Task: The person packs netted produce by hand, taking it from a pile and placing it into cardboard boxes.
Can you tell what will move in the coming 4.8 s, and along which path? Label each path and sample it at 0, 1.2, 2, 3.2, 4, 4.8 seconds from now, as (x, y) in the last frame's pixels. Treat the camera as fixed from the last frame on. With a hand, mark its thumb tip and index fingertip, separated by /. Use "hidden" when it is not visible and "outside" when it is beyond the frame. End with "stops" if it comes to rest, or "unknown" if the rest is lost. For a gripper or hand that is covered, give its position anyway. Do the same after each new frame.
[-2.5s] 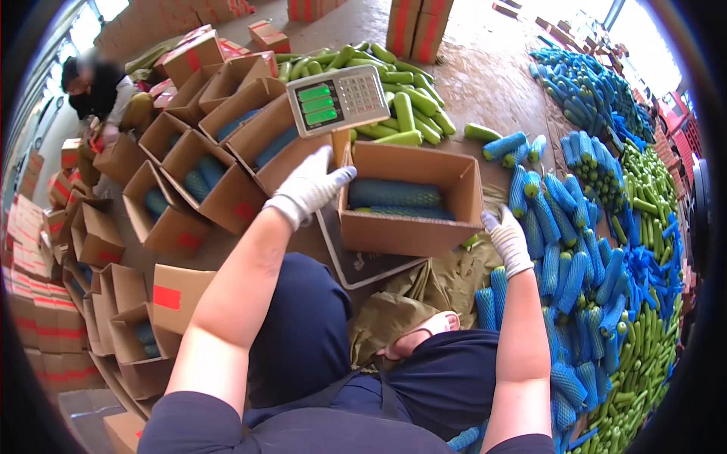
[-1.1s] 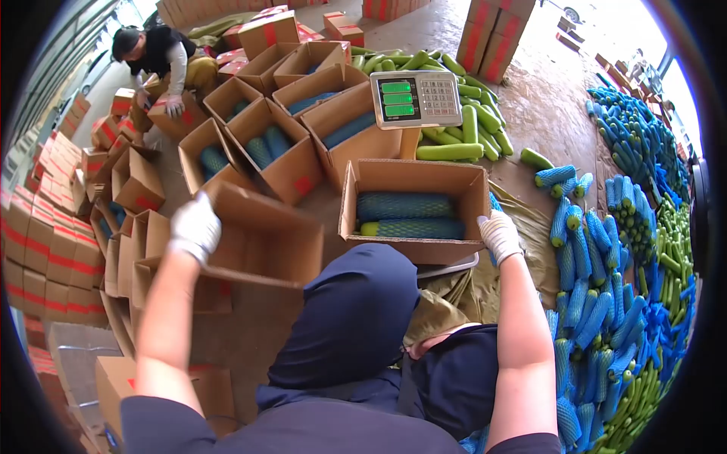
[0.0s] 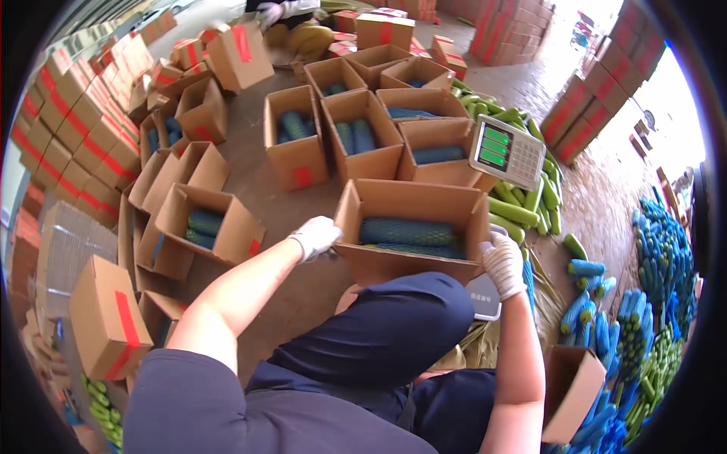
open cardboard box: (411, 233) (298, 129) stops
open cardboard box: (570, 392) (570, 392) (571, 322) (581, 350) stops
open cardboard box: hidden (117, 188) (117, 188) hidden (470, 272) (483, 288)
gourd in blue net: hidden hidden hidden outside outside (547, 429)
left hand: (340, 232)/(336, 241) (286, 180)/(302, 194) (180, 201)/(166, 188) unknown
right hand: (482, 245)/(485, 239) (344, 197)/(347, 195) (517, 327)/(520, 317) unknown

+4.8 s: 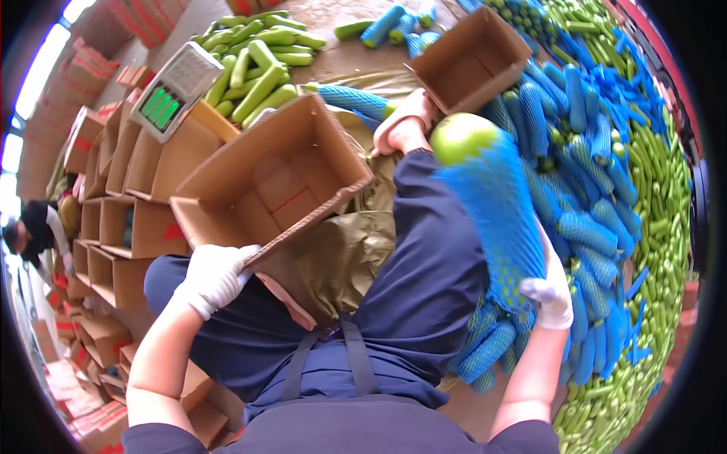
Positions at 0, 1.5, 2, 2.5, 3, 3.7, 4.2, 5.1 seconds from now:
open cardboard box: (273, 182) (272, 153) (262, 150) stops
gourd in blue net: (491, 210) hidden hidden hidden hidden (250, 146) hidden hidden
gourd in blue net: hidden (503, 238) (510, 302) (440, 265) (486, 276) (242, 109) (280, 136) (272, 157)
gourd in blue net: (474, 338) (474, 338) (474, 338) (474, 338) (482, 335) (498, 271) (455, 225) (203, 121)
left hand: (251, 268)/(259, 250) (261, 180)/(255, 149) (503, 293)/(489, 272) (448, 244)/(462, 247) (497, 247)/(503, 261) (237, 142)/(236, 87) (270, 162)/(276, 119) (226, 188)/(235, 173)
right hand: (526, 286)/(521, 219) (492, 252)/(519, 241) (516, 354)/(505, 320) (489, 340)/(501, 336) (476, 338)/(494, 330) (516, 282)/(528, 236) (440, 254)/(484, 185) (190, 149)/(181, 84)

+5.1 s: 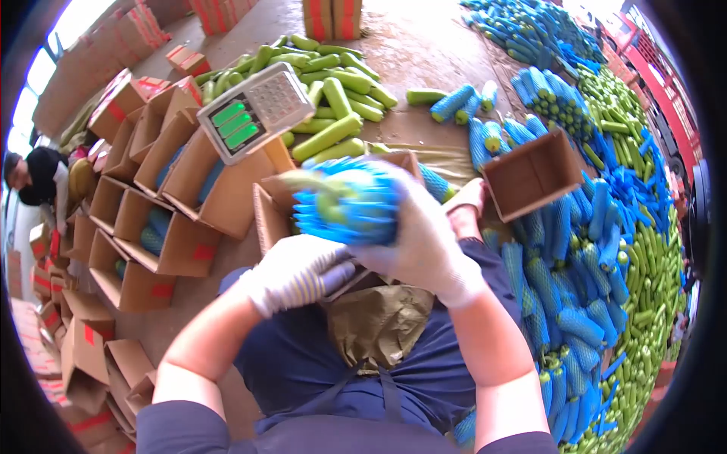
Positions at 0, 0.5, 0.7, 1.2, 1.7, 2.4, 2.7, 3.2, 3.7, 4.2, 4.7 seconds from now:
gourd in blue net: (352, 229) (341, 240) stops
gourd in blue net: (572, 371) (572, 371) (572, 371) (572, 371) (572, 370) (565, 382) (528, 379) (528, 379) hidden hidden hidden
gourd in blue net: hidden hidden hidden (566, 390) (566, 390) (566, 390) (566, 390) (569, 377) (516, 277) (317, 222) (317, 222)
left hand: (349, 276)/(353, 258) (334, 310)/(337, 279) (358, 309)/(361, 275) (407, 312)/(418, 284) unknown
right hand: (352, 247)/(362, 168) (389, 243)/(386, 215) (530, 310)/(539, 295) (534, 382)/(545, 386) (579, 386)/(589, 381) (559, 401)/(568, 399) (556, 386)/(564, 381) (562, 386)/(575, 381) (550, 315)/(572, 253) (332, 215)/(331, 174) (439, 216)/(449, 201)

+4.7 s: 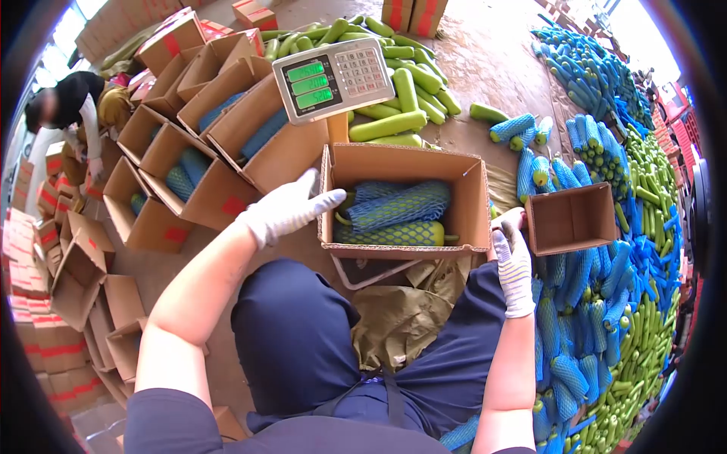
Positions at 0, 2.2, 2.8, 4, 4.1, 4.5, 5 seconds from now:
open cardboard box: (80, 272) (80, 272) (80, 272) (76, 240) (94, 224) (422, 159) (380, 218)
gourd in blue net: hidden hidden hidden hidden hidden (561, 323) (531, 311)
left hand: (339, 199)/(317, 173) (139, 108)/(126, 102) (156, 323)/(152, 327) (40, 269)/(31, 261) unknown
right hand: (495, 235)/(504, 222) (169, 107)/(157, 97) (376, 242)/(374, 222) (435, 275)/(436, 258) (450, 285)/(452, 269) (552, 350)/(558, 338) (510, 325)/(537, 317)

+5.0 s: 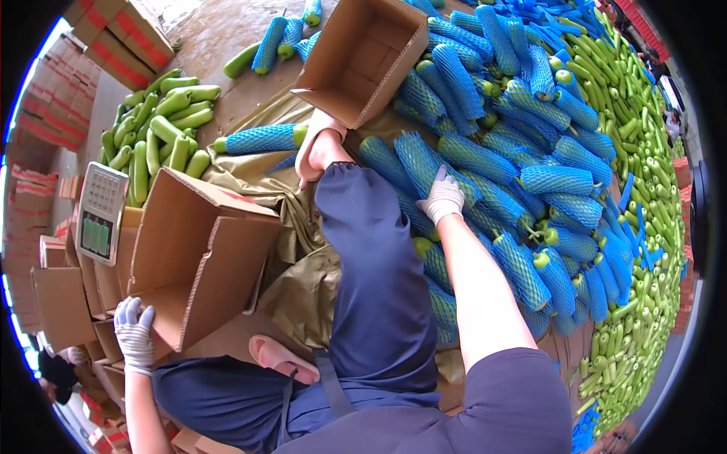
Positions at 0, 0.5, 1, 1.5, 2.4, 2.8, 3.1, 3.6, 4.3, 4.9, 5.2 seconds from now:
gourd in blue net: (520, 270) (520, 270) (520, 270) (520, 270) (520, 270) (520, 270) (520, 270) (520, 270) (520, 270) (505, 259) (527, 269)
gourd in blue net: (429, 170) (377, 204) (131, 235) (233, 278) (227, 265) stops
gourd in blue net: hidden hidden hidden hidden (406, 132) (400, 131) (404, 154) (144, 255) hidden hidden hidden
left hand: (144, 317)/(144, 308) (304, 281)/(306, 216) (151, 279)/(130, 233) (236, 289)/(232, 251) (225, 339)/(204, 303) (237, 326)/(213, 287) (221, 325)/(200, 291) (163, 313)/(137, 244) (202, 242)/(198, 222) (207, 323)/(197, 293) (307, 335)/(303, 294)
right hand: (421, 203)/(444, 167) (460, 250)/(411, 208) (487, 171)/(487, 146) (485, 173)/(495, 164) (430, 177)/(446, 144) (402, 159)/(419, 121) (439, 164)/(434, 156) (354, 323)/(378, 212) (505, 270)/(520, 252) (493, 269)/(517, 241) (541, 260)/(561, 231)

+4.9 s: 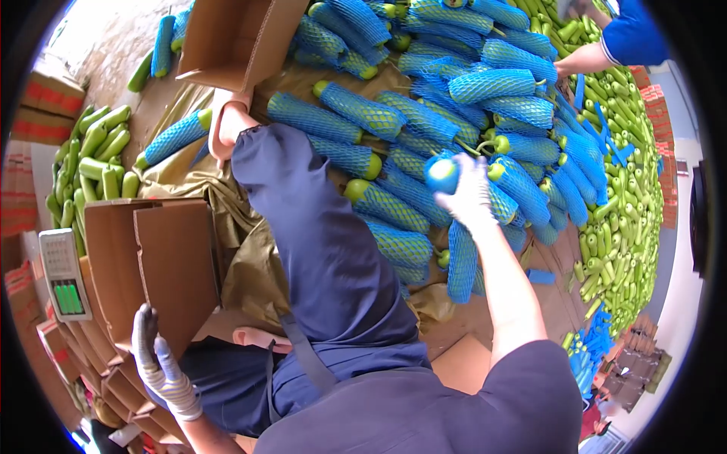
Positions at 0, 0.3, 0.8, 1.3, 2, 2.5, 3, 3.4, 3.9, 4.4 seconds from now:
gourd in blue net: (452, 179) (474, 184) (327, 218) (153, 310) (125, 365) (68, 342) (130, 243) (117, 282) (106, 333) (129, 292)
gourd in blue net: (411, 165) (411, 165) (411, 165) (411, 165) (410, 158) (431, 147) (141, 164) (78, 338) (142, 301) (152, 282)
gourd in blue net: hidden hidden (457, 206) (451, 225) (432, 226) hidden hidden hidden hidden hidden
left hand: (155, 338)/(139, 312) (222, 324)/(203, 282) (326, 255)/(334, 219) (129, 320)/(149, 265) (104, 351)/(111, 320) (63, 365)/(57, 319) (139, 269)/(125, 247) (173, 279)/(161, 261) (125, 396)/(113, 380) (125, 338)/(154, 335)
right hand: (440, 193)/(459, 156) (486, 170)/(502, 133) (423, 95)/(403, 99) (406, 201)/(417, 189) (415, 179)/(421, 160) (425, 156)/(433, 141) (181, 177)/(225, 22) (98, 326)/(58, 310) (128, 239)/(119, 217) (126, 195)/(126, 158)

